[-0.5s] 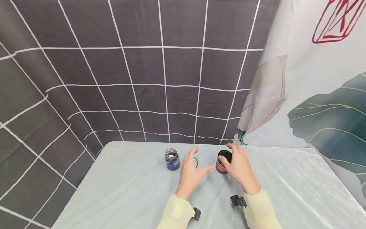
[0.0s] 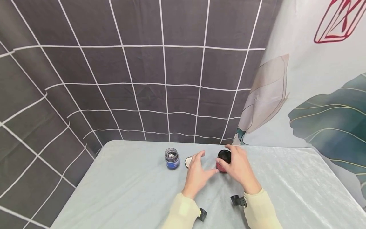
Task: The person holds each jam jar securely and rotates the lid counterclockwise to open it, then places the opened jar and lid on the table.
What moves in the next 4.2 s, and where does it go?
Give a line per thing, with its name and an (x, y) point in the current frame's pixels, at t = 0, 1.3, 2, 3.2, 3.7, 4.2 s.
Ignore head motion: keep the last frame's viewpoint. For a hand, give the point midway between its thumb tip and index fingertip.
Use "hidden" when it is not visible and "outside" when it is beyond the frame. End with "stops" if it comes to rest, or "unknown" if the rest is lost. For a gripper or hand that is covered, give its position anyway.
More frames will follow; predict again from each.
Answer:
left hand: (214, 161) (222, 163) (225, 164) (230, 162) (227, 160) (226, 159)

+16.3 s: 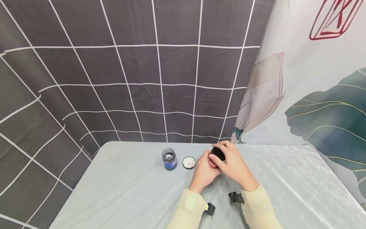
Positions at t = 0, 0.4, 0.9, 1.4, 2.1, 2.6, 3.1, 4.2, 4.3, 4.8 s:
black jar lid with white lining: (218, 154) (218, 154) (218, 153) (219, 152) (221, 151) (222, 150) (224, 149) (230, 147) stops
right hand: (214, 151) (214, 151) (214, 151) (216, 150) (216, 148) (218, 147) (221, 146) (228, 144) stops

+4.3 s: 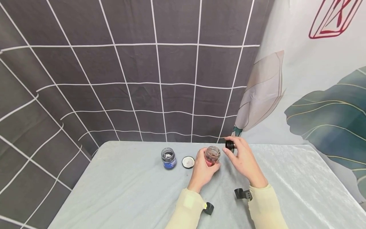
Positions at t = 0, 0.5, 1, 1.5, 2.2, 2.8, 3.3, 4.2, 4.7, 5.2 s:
black jar lid with white lining: (230, 146) (231, 147) (230, 149) (230, 150) (229, 154) (227, 158) (227, 160) stops
right hand: (228, 144) (230, 145) (230, 147) (230, 149) (229, 153) (228, 157) (229, 159) stops

